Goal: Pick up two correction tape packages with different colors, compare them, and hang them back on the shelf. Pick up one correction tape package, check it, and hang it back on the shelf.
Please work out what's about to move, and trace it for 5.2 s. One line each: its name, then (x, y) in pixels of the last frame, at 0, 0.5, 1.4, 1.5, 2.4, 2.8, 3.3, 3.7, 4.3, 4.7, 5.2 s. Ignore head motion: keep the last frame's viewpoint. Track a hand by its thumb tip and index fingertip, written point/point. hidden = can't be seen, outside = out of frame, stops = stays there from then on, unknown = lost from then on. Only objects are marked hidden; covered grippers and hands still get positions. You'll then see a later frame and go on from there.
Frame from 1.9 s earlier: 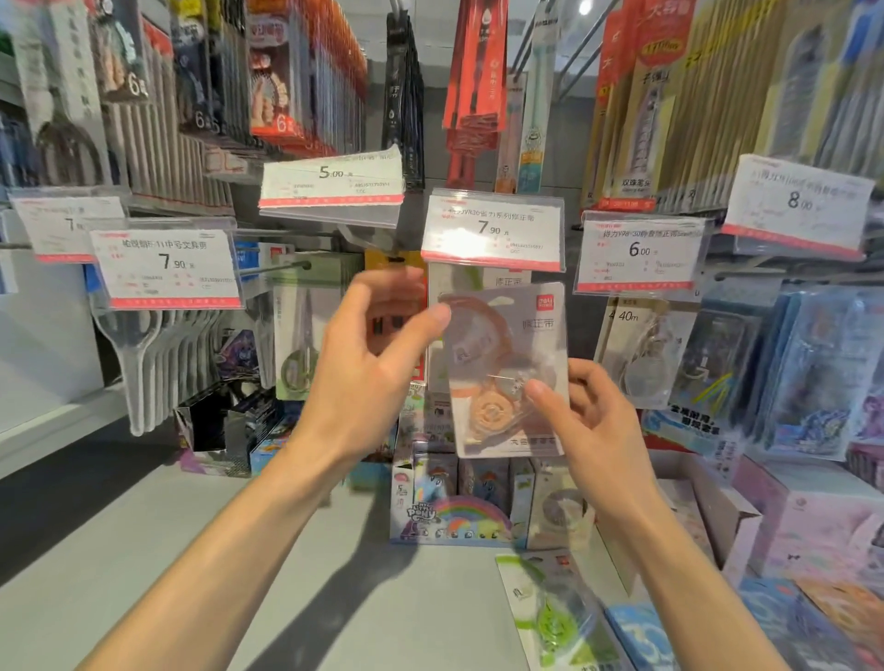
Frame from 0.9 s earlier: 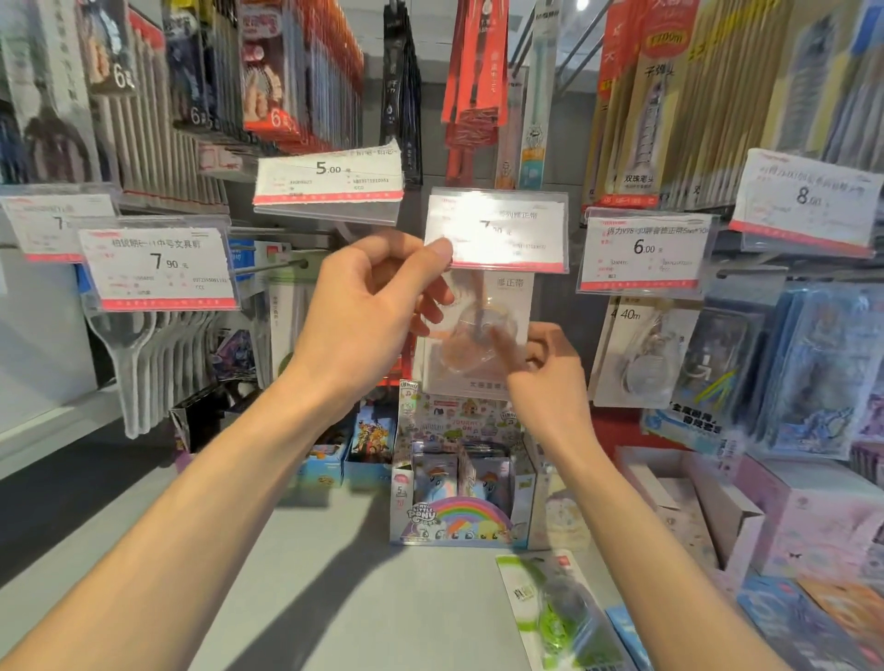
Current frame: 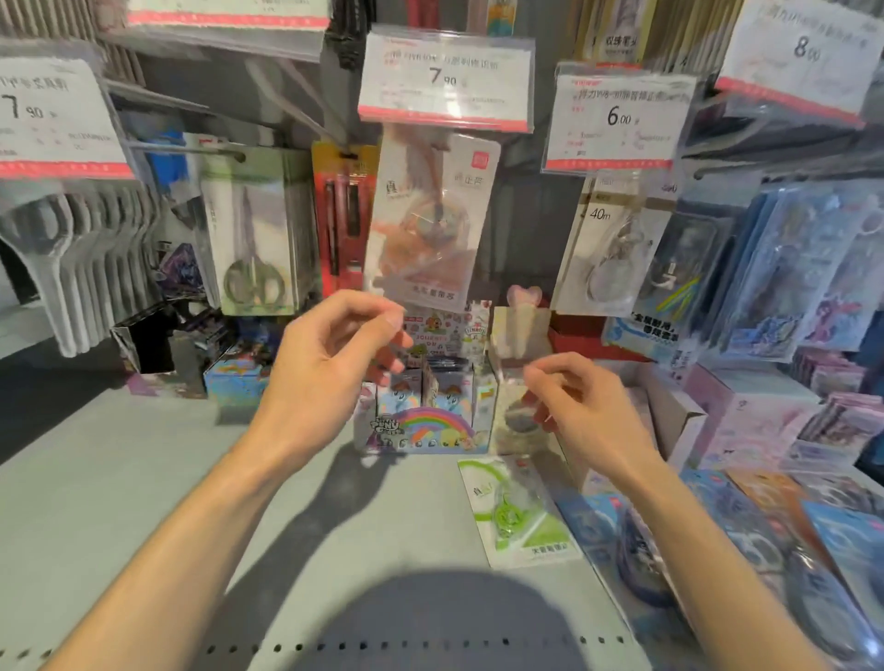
white and green correction tape package: (517, 512) (485, 515) (443, 463) (445, 446) (469, 239) (450, 211) (436, 218) (425, 220) (428, 215) (430, 234) (430, 234)
7.90 price tag in clear holder: (446, 80) (446, 80) (446, 80) (446, 80) (458, 61) (456, 78) (452, 91) (455, 85) (455, 85) (455, 85) hidden
left hand: (394, 317)/(401, 322) (412, 447)/(421, 448) (401, 440)/(403, 429) (404, 415)/(406, 402) (364, 42)/(375, 73) (370, 59)/(385, 97) (364, 120)/(375, 143) (402, 204)/(385, 176) (399, 210)/(385, 170) (367, 273)/(367, 250) (365, 437)/(376, 446)
right hand: (527, 373)/(526, 378) (473, 512)/(499, 471) (454, 467)/(473, 410) (456, 455)/(467, 409) (482, 269)/(498, 244) (460, 237)/(484, 208) (435, 233)/(474, 232) (447, 219)/(487, 195) (448, 229)/(474, 206) (485, 284)/(500, 276) (617, 498)/(600, 498)

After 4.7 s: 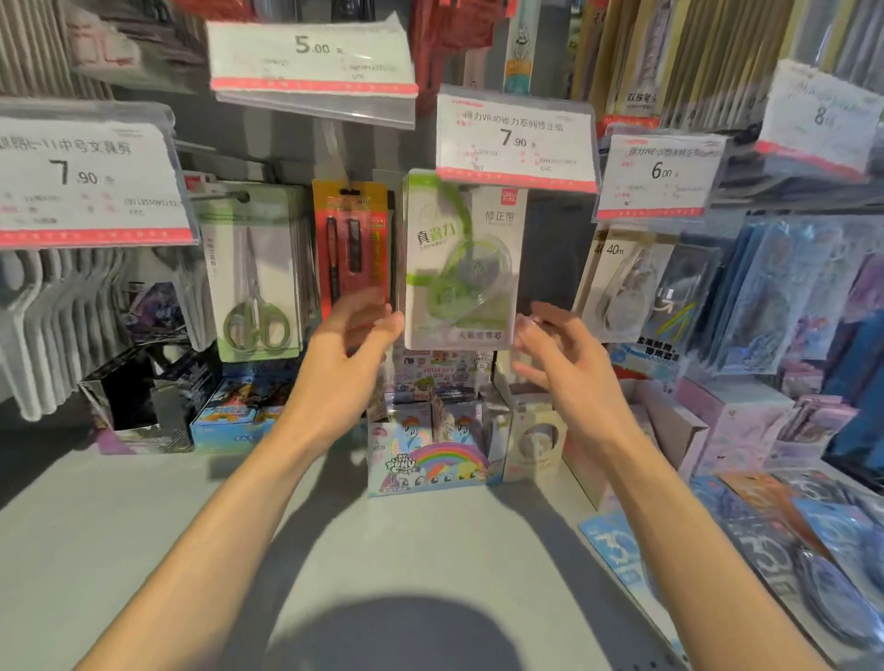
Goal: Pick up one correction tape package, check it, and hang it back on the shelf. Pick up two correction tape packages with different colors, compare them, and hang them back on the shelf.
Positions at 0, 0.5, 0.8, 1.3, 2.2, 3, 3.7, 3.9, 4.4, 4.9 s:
gray 30 correction tape package: hidden outside outside outside outside (837, 466) (871, 470) outside outside (874, 624)
gray 30 correction tape package: hidden hidden (816, 488) (816, 488) hidden (860, 510) outside outside outside outside
left hand: (397, 316)/(390, 291) (409, 488)/(425, 497) (580, 555)/(613, 569) outside (876, 492)/(862, 488) (855, 452)/(815, 441) outside/(856, 448) outside outside outside/(869, 598)
right hand: (517, 322)/(523, 311) (662, 524)/(645, 525) (877, 607)/(845, 602) outside outside (867, 497)/(839, 475) outside outside outside outside

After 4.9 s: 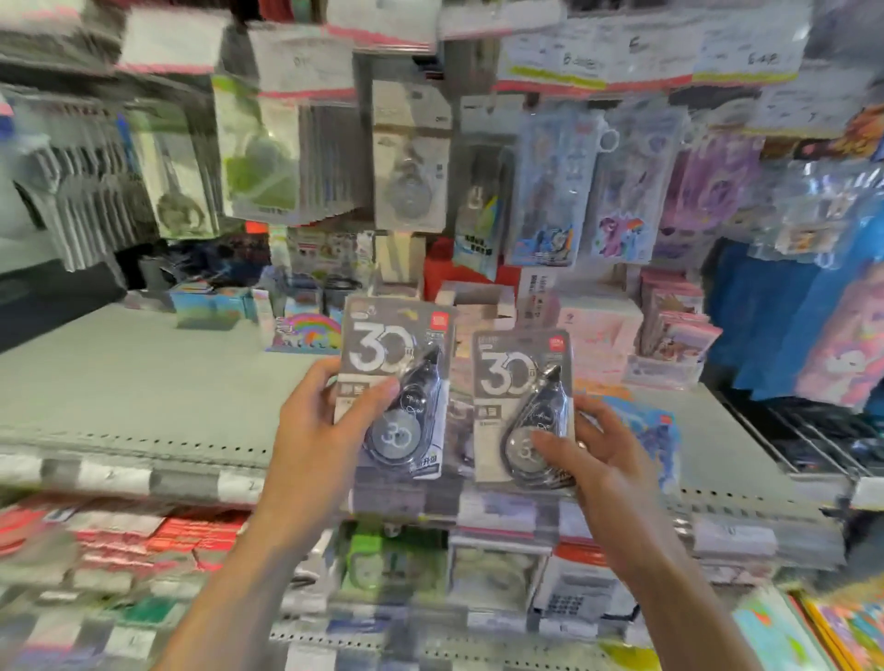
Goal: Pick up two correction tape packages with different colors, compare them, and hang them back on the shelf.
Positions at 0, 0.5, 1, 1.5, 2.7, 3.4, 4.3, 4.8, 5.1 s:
gray 30 correction tape package: (394, 386) (271, 297) (239, 185) (204, 161) (237, 156) (371, 199) (339, 157) (349, 166) (351, 172)
gray 30 correction tape package: (522, 408) (395, 326) (351, 223) (322, 142) (347, 164) (294, 116) hidden hidden hidden
6.00 price tag in clear holder: (304, 62) (304, 62) (304, 62) (303, 33) (296, 60) (296, 60) (297, 49) (301, 62) (301, 62)
left hand: (393, 384)/(385, 365) (275, 294)/(268, 276) (245, 182)/(241, 170) (217, 156)/(206, 137) (245, 149)/(231, 129) (286, 132)/(278, 107) (250, 66)/(258, 76) (269, 114)/(269, 112) (248, 224)/(246, 218)
right hand: (530, 436)/(553, 396) (407, 358)/(426, 327) (360, 253)/(391, 225) (334, 176)/(369, 141) (360, 171)/(373, 168) (391, 206)/(400, 201) (352, 146)/(365, 146) (356, 173)/(382, 187) (384, 265)/(391, 264)

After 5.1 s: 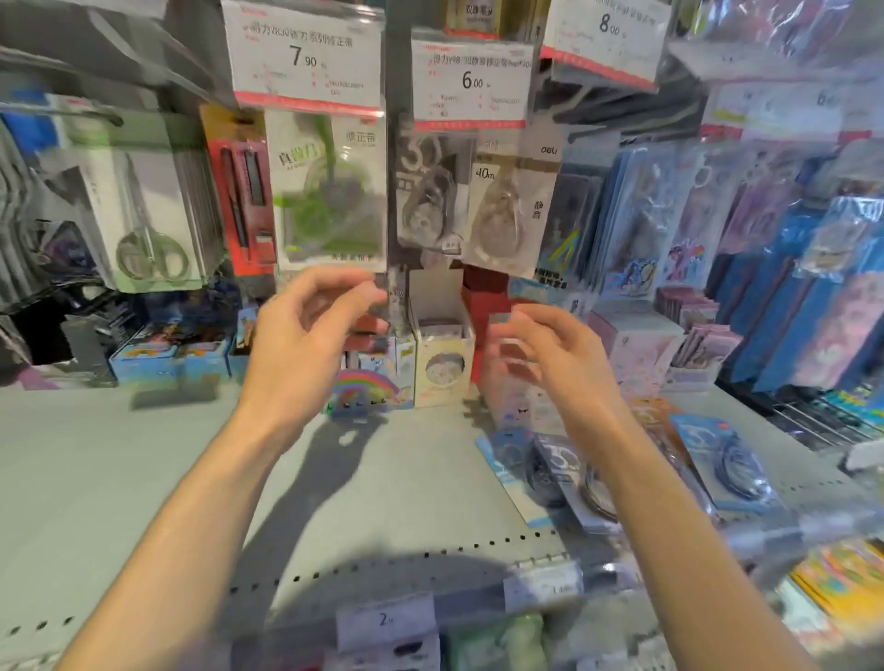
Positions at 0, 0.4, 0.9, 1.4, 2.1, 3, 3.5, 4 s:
blue 30 correction tape package: (725, 463) (725, 463) (725, 463) (725, 463) (720, 387) (690, 379) (700, 384) (711, 375)
orange 30 correction tape package: (656, 418) (656, 418) (656, 418) (656, 418) (656, 418) (688, 434) (704, 384) (712, 377)
left hand: (368, 286)/(374, 280) (452, 445)/(458, 445) (721, 462)/(745, 462) (691, 412)/(683, 405) (728, 382)/(684, 369) (682, 377)/(667, 368) (702, 374)/(666, 367) (720, 375)/(691, 359)
right hand: (512, 318)/(510, 314) (666, 459)/(657, 469) (840, 453)/(838, 462) (735, 421)/(728, 425) (726, 354)/(725, 359) (705, 446)/(688, 405) (727, 399)/(721, 360) (743, 382)/(723, 377)

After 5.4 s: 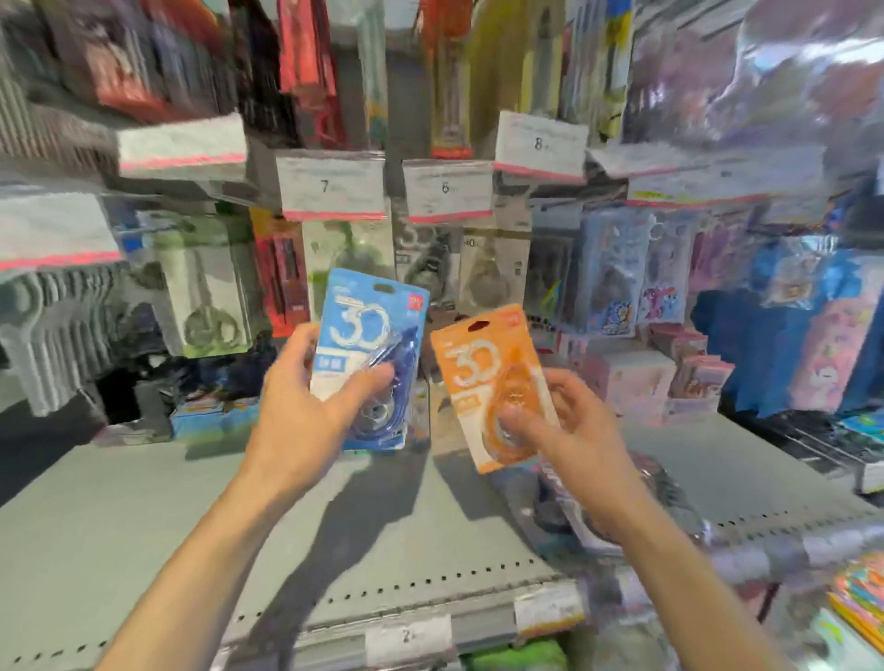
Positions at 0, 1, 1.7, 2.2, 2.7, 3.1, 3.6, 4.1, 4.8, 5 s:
blue 30 correction tape package: (367, 361) (374, 236) (370, 241) (380, 266) (460, 301) (482, 310) (459, 260) (447, 265) (424, 268) (424, 268)
orange 30 correction tape package: (495, 389) (502, 279) (444, 264) (427, 230) (427, 230) (427, 230) (427, 230) hidden hidden hidden
6.00 price tag in clear holder: (449, 191) (456, 169) (451, 190) (451, 190) (451, 190) (451, 190) (457, 171) (454, 183) (451, 191) (451, 191)
left hand: (386, 376)/(364, 342) (392, 249)/(366, 202) (388, 249)/(360, 205) (396, 278)/(370, 239) (437, 283)/(419, 252) (440, 253)/(431, 229) (407, 203)/(419, 196) (419, 200)/(420, 212) (406, 247)/(408, 242) (400, 300)/(399, 294)
right hand: (506, 418)/(520, 394) (516, 298)/(526, 277) (446, 268)/(455, 267) (462, 289)/(462, 283) (473, 329)/(477, 317) (494, 328)/(499, 316) (471, 275)/(478, 263) (456, 273)/(464, 262) (464, 311)/(474, 307) (507, 350)/(503, 348)

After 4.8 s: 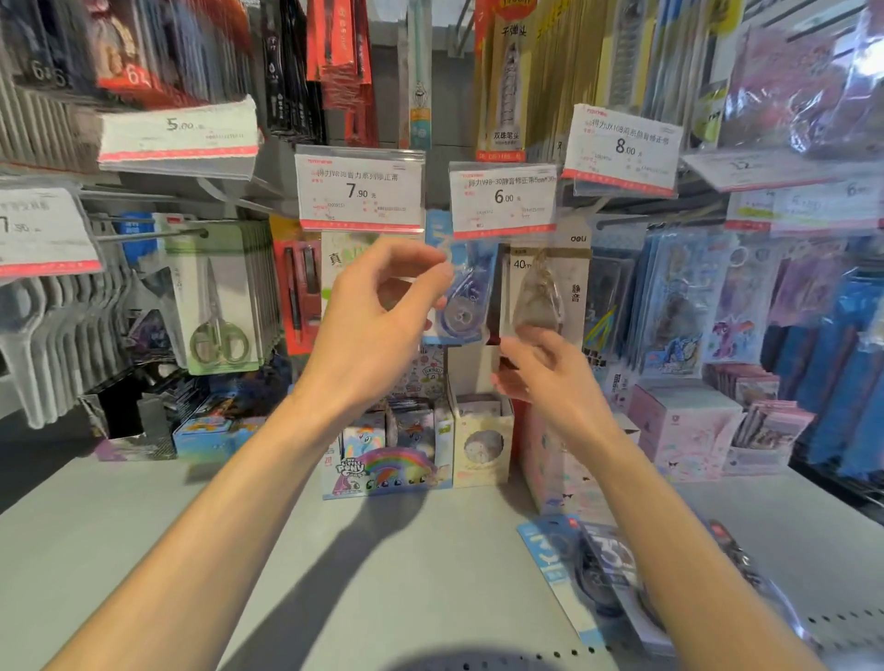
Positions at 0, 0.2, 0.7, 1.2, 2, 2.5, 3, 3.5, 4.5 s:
gray 30 correction tape package: (628, 584) (628, 584) (628, 584) (628, 584) (655, 481) (659, 473) (626, 426) (552, 404) (454, 351)
gray 30 correction tape package: hidden hidden (739, 594) (739, 594) (739, 594) (738, 589) (723, 483) (640, 414) (572, 343)
left hand: (445, 266)/(448, 261) (433, 331)/(433, 323) (579, 493)/(577, 488) (600, 524)/(590, 531) (675, 484)/(651, 458) (677, 474)/(655, 452) (637, 427)/(613, 405) (565, 405)/(539, 391) (466, 348)/(443, 326)
right hand: (504, 341)/(514, 335) (555, 391)/(549, 387) (662, 475)/(660, 485) (647, 503)/(649, 501) (693, 451)/(693, 456) (712, 526)/(712, 518) (725, 431)/(727, 423) (649, 359)/(652, 351) (571, 359)/(565, 352)

